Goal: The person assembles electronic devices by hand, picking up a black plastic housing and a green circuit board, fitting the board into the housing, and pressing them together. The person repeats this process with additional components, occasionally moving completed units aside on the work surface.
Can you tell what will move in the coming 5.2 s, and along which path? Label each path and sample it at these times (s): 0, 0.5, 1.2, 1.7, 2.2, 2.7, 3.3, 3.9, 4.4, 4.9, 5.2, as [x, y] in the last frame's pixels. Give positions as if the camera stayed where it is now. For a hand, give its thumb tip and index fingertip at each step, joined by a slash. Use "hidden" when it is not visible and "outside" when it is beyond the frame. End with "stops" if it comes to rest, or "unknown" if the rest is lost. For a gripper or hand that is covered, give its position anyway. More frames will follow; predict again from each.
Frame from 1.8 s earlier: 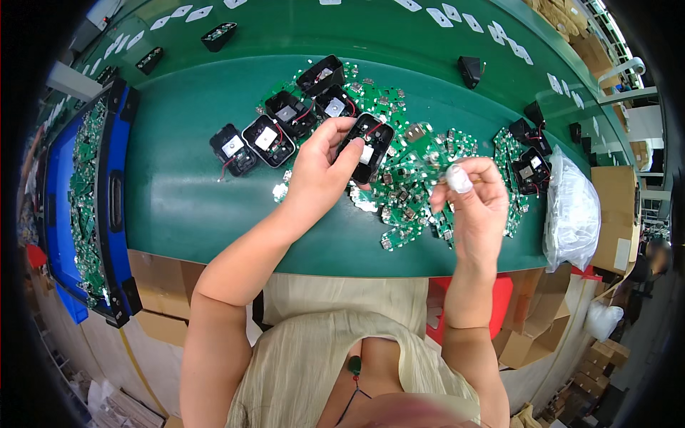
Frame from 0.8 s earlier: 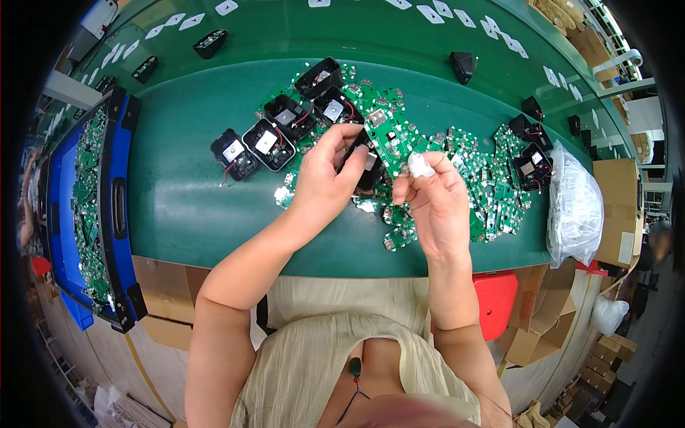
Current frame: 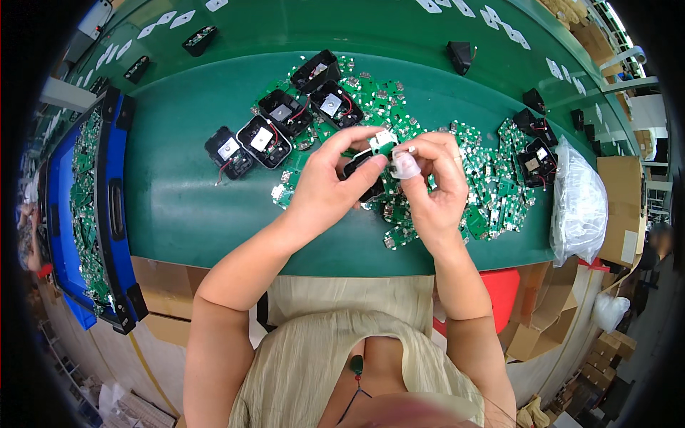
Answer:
black plastic housing: [365, 175] [362, 174] [349, 167] [348, 167] [350, 166] [357, 171] [353, 161] [367, 157] [362, 147] [352, 159] [342, 146]
green circuit board: [387, 155] [381, 148] [381, 175] [383, 172] [377, 152] [381, 150] [380, 143] [370, 152] [366, 150] [357, 157] [346, 169]
left hand: [379, 160]/[380, 138] [381, 166]/[384, 151] [379, 154]/[377, 155] [371, 165]/[378, 139] [367, 166]/[369, 118] [362, 167]/[374, 118] [371, 161]/[368, 115] [372, 171]/[373, 137] [351, 155]/[354, 127] [358, 159]/[359, 137] [346, 148]/[352, 130]
right hand: [399, 159]/[405, 145] [399, 172]/[400, 157] [391, 161]/[391, 149] [399, 160]/[405, 151] [393, 165]/[398, 152] [394, 167]/[398, 153] [383, 166]/[402, 133] [381, 153]/[384, 129] [389, 155]/[393, 131] [389, 158]/[392, 144] [375, 168]/[378, 153]

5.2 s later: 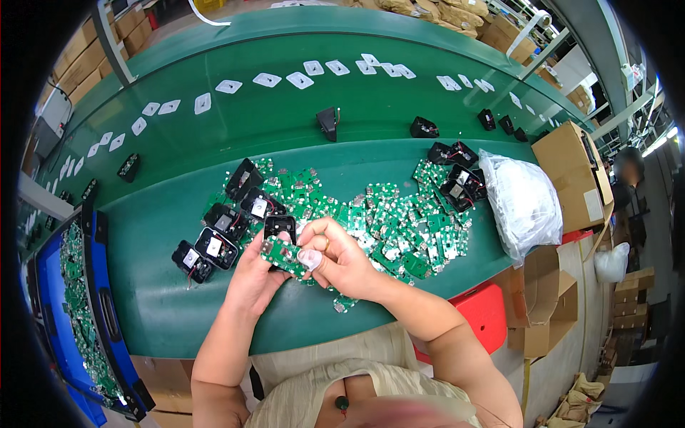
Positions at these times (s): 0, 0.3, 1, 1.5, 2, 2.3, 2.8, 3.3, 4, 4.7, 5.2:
black plastic housing: [279, 238] [275, 238] [290, 242] [296, 238] [293, 239] [292, 238] [285, 250] [323, 173] [342, 129] stops
green circuit board: [286, 257] [278, 254] [292, 260] [303, 239] [301, 239] [295, 235] [285, 251] [323, 173] [342, 128] stops
black plastic housing: [327, 123] [327, 123] [327, 123] [327, 123] [327, 123] [327, 123] [327, 123] [327, 123] [302, 122] [295, 235] [326, 262]
left hand: [281, 239]/[284, 222] [280, 242]/[279, 221] [292, 241]/[295, 223] [288, 238]/[296, 216] [292, 242]/[296, 218] [299, 244]/[294, 216] [290, 249]/[282, 227] [297, 254]/[263, 210] [301, 254]/[285, 221] [294, 239]/[298, 215] [312, 266]/[319, 238]
right hand: [303, 252]/[304, 238] [304, 263]/[292, 248] [318, 261]/[306, 257] [320, 240]/[317, 233] [323, 242]/[313, 233] [316, 244]/[310, 220] [300, 258]/[289, 220] [334, 169]/[324, 153] [300, 129]/[313, 100] [326, 250]/[307, 236] [347, 223]/[347, 213]

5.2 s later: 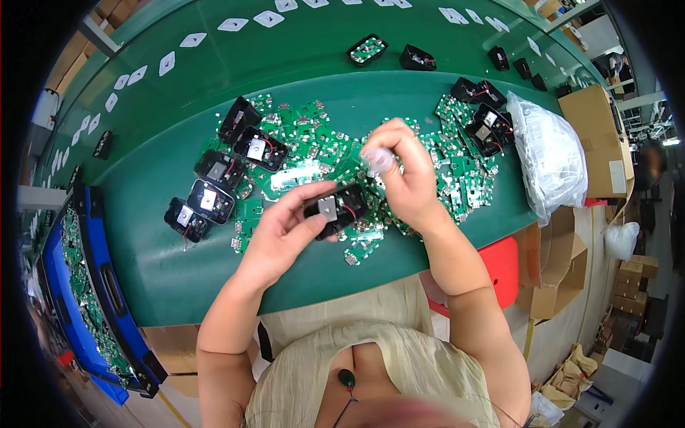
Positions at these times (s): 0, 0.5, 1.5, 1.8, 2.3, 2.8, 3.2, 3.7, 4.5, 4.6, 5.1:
black plastic housing: [336, 210] [321, 196] [295, 192] [306, 199] [302, 194] [303, 199] [236, 172] [265, 174] [281, 197] [282, 197] [288, 191]
green circuit board: hidden hidden hidden hidden hidden hidden hidden [347, 129] [305, 173] [306, 173] [309, 168]
left hand: [320, 214]/[329, 181] [318, 210]/[321, 179] [294, 184]/[302, 172] [304, 186]/[309, 177] [300, 181]/[306, 174] [303, 185]/[309, 169] [234, 162]/[243, 152] [264, 164]/[273, 153] [289, 172]/[296, 168] [289, 172]/[296, 169] [295, 175]/[296, 159]
right hand: [361, 162]/[362, 151] [339, 193]/[338, 182] [416, 200]/[422, 181] [416, 201]/[413, 173] [415, 175]/[421, 157] [381, 118]/[377, 106] [329, 164]/[334, 140] [350, 136]/[351, 131] [336, 174]/[343, 140] [337, 172]/[344, 139] [332, 171]/[332, 142]

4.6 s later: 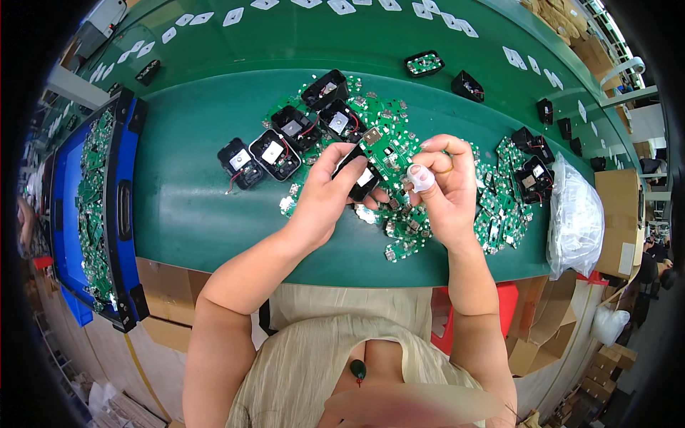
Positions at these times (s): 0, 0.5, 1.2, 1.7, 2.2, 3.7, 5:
green circuit board: [386, 159] [384, 157] [381, 166] [379, 159] [381, 172] [386, 165] [390, 165]
left hand: [364, 154]/[369, 154] [371, 159]/[372, 145] [368, 174]/[390, 155] [380, 175]/[379, 166] [377, 172]/[377, 168] [372, 176]/[378, 140] [375, 178]/[383, 145]
right hand: [416, 168]/[428, 142] [406, 167]/[413, 141] [397, 175]/[404, 168] [398, 186]/[396, 169] [396, 172]/[398, 165] [397, 181]/[403, 170] [393, 182]/[396, 164]

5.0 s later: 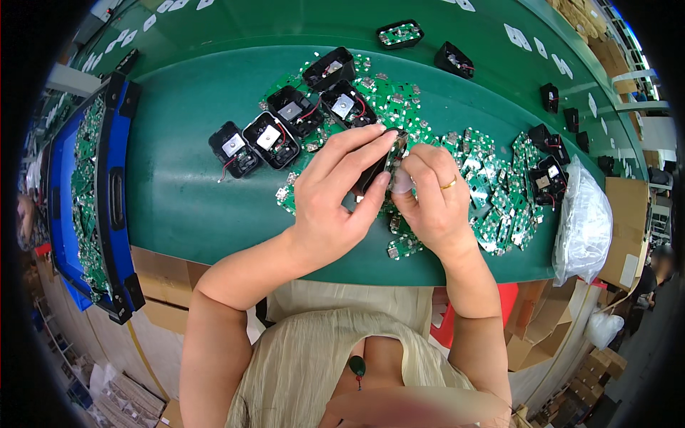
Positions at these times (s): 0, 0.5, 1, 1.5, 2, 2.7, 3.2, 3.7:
black plastic housing: [371, 172] [365, 160] [363, 166] [363, 158] [365, 160] [380, 171] [386, 166] [373, 159]
green circuit board: [397, 158] [390, 150] [387, 152] [374, 164] [373, 175] [400, 162] [386, 163] [373, 157]
left hand: [380, 172]/[390, 137] [382, 168]/[375, 121] [383, 172]/[371, 128] [360, 148]/[369, 125] [374, 158]/[373, 129] [381, 169]/[391, 136] [380, 166]/[386, 132] [365, 151]/[368, 119]
right hand: [399, 176]/[404, 158] [399, 168]/[405, 133] [395, 159]/[399, 134] [399, 176]/[406, 162] [401, 177]/[398, 159] [407, 172]/[414, 162] [399, 174]/[401, 164] [391, 175]/[407, 136]

